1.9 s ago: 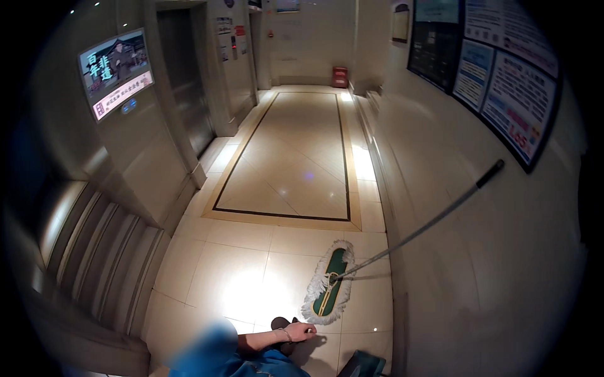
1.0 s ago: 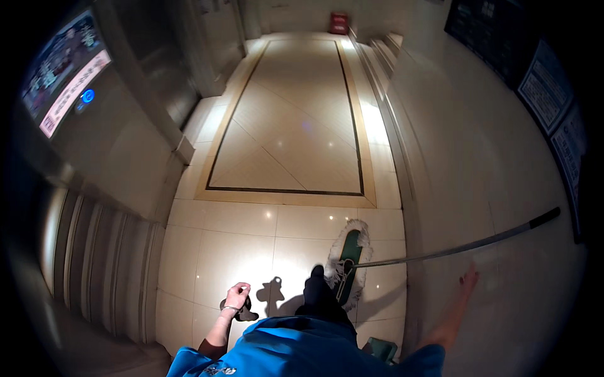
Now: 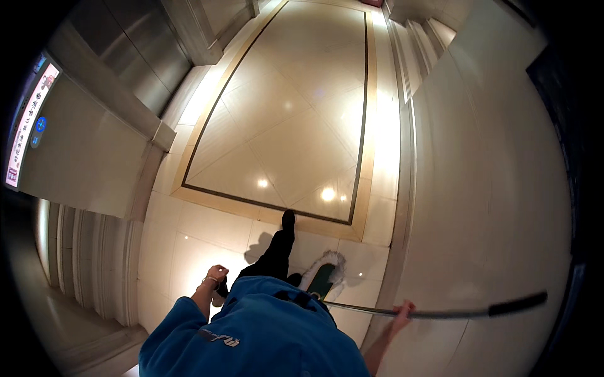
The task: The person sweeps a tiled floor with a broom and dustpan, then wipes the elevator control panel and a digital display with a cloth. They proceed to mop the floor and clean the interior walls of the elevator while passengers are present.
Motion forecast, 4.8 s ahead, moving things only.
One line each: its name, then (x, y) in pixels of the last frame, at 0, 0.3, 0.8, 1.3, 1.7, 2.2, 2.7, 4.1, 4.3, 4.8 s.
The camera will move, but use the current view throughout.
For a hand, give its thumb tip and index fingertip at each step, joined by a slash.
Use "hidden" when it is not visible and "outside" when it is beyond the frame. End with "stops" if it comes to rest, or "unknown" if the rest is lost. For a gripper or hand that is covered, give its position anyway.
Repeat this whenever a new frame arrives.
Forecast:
green and white flat mop with metal handle: (319, 290) (333, 252) (361, 142) (377, 68) (366, 38) (355, 21) outside outside outside outside
dark brown cleaning cloth: (221, 290) (239, 259) (288, 137) (287, 133) (295, 93) (301, 56) (305, 50) (283, 19) (279, 19) (269, 9)
left hand: (228, 271)/(225, 270) (245, 239)/(242, 244) (307, 128)/(304, 132) (300, 123)/(296, 126) (314, 85)/(311, 88) (309, 49)/(307, 54) (308, 45)/(306, 49) (280, 16)/(281, 19) (277, 16)/(276, 19) (266, 6)/(267, 9)
right hand: (407, 302)/(406, 304) (402, 251)/(401, 255) (446, 133)/(445, 137) (426, 48)/(426, 51) (423, 25)/(422, 25) (391, 9)/(393, 13) outside outside outside outside

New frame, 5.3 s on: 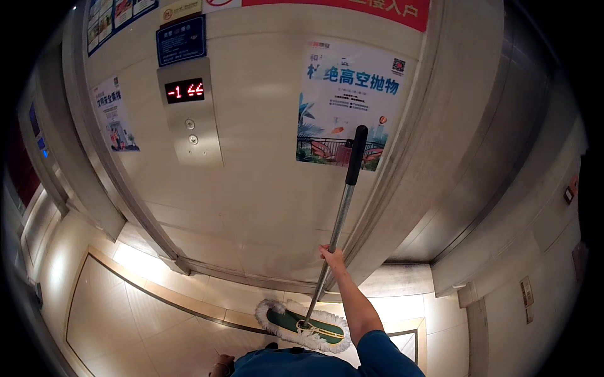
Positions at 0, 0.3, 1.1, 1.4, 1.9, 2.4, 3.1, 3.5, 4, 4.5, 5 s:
green and white flat mop with metal handle: (304, 326) (299, 325) (286, 321) stops
dark brown cleaning cloth: hidden hidden (284, 312) (278, 312) (269, 309) (233, 271) (195, 177) (234, 181) (197, 175) (171, 127) (290, 178)
left hand: (235, 359)/(233, 360) (232, 354)/(230, 356) (283, 284)/(290, 286) (269, 283)/(277, 284) (280, 311)/(290, 312) (254, 262)/(250, 261) (199, 160)/(192, 153) (234, 165)/(228, 159) (196, 157)/(189, 150) (199, 101)/(198, 96) (260, 127)/(256, 112)
right hand: (320, 248)/(322, 249) (331, 251)/(338, 250) (292, 317)/(295, 305) (302, 308)/(304, 307) (258, 315)/(257, 312) (291, 317)/(287, 317) (292, 322)/(291, 322) (283, 317)/(281, 317) (300, 328)/(298, 327) (263, 249)/(263, 243) (299, 160)/(298, 150)

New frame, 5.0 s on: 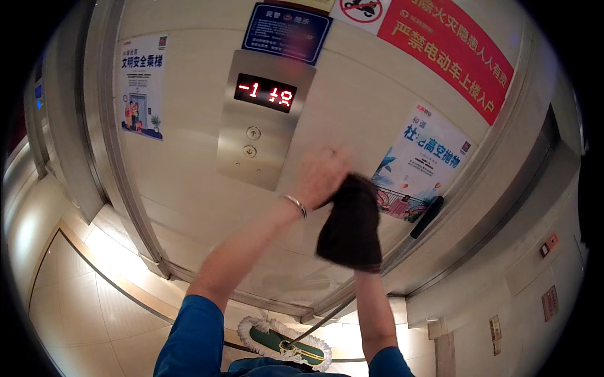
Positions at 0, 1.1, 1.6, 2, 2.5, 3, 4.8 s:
dark brown cleaning cloth: (351, 224) (328, 229) (342, 300) (344, 284) (325, 167) (299, 200) (316, 203)
left hand: (349, 171)/(350, 152) (332, 157)/(336, 126) (325, 169)/(328, 125) (328, 168)/(332, 129) (228, 120)/(217, 113) (232, 133)/(217, 119) (216, 120)/(209, 113)
right hand: (367, 210)/(363, 197) (341, 222)/(348, 209) (349, 279)/(341, 287) (352, 277)/(349, 271) (330, 162)/(324, 150) (312, 190)/(302, 175) (311, 195)/(309, 181)

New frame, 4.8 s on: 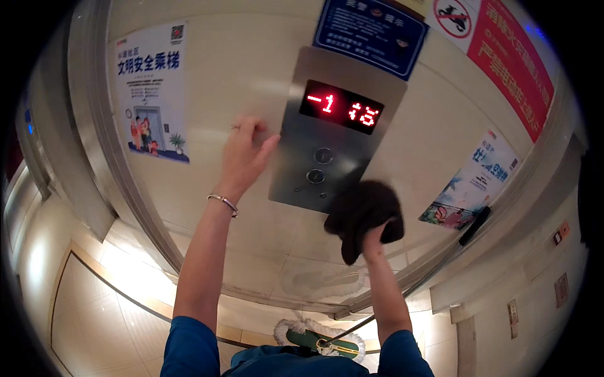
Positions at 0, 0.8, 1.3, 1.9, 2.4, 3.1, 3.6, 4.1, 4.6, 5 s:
dark brown cleaning cloth: (364, 215) (392, 157) (351, 35) (376, 7) outside (366, 27) (363, 206) (371, 228) (340, 241) (380, 212)
left hand: (256, 137)/(247, 128) (268, 143)/(252, 131) stops
right hand: (361, 208)/(354, 190) (406, 154)/(402, 142) (346, 22)/(349, 12) (378, 1)/outside outside outside (366, 180)/(374, 167) (362, 223)/(372, 211) (332, 231)/(337, 218) (377, 200)/(387, 185)

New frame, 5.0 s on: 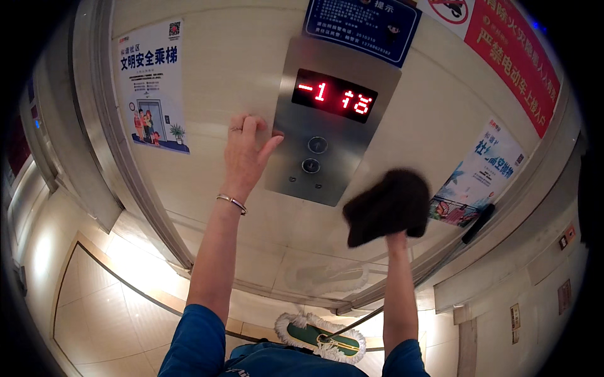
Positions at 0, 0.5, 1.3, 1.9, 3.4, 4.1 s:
dark brown cleaning cloth: (389, 207) (352, 236) (384, 185) (389, 209) (375, 232) (352, 119)
left hand: (277, 137)/(261, 127) (279, 135)/(263, 126) (280, 138)/(263, 128) (294, 164)/(270, 137) (303, 171)/(273, 139) (261, 178)/(243, 161)
right hand: (387, 195)/(397, 180) (346, 224)/(351, 211) (396, 181)/(385, 162) (390, 199)/(398, 183) (370, 223)/(378, 208) (365, 133)/(380, 106)

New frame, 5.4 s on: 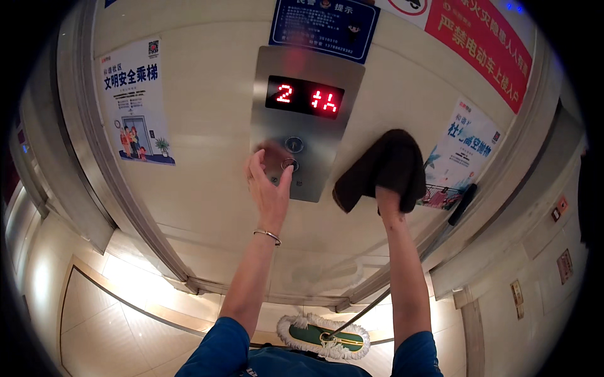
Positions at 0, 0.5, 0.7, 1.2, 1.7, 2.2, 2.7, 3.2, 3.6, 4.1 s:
dark brown cleaning cloth: (384, 172) (382, 153) (396, 120) (352, 220) (381, 145) (362, 298) (422, 355) outside (457, 364) (476, 356)
left hand: (289, 168)/(263, 150) (280, 169)/(255, 149) (278, 194)/(255, 175) (310, 209)/(298, 188) (323, 224)/(318, 207) (360, 296)/(363, 289) (419, 352)/(419, 354) outside/(434, 375) (464, 359)/(465, 361) (473, 353)/(470, 357)
right hand: (403, 169)/(395, 153) (388, 149)/(390, 133) (390, 121)/(394, 115) (352, 207)/(358, 200) (378, 127)/(391, 110) (375, 292)/(369, 285) (412, 351)/(410, 344) (433, 374)/(436, 372) (446, 359)/(455, 353) (478, 348)/(481, 347)

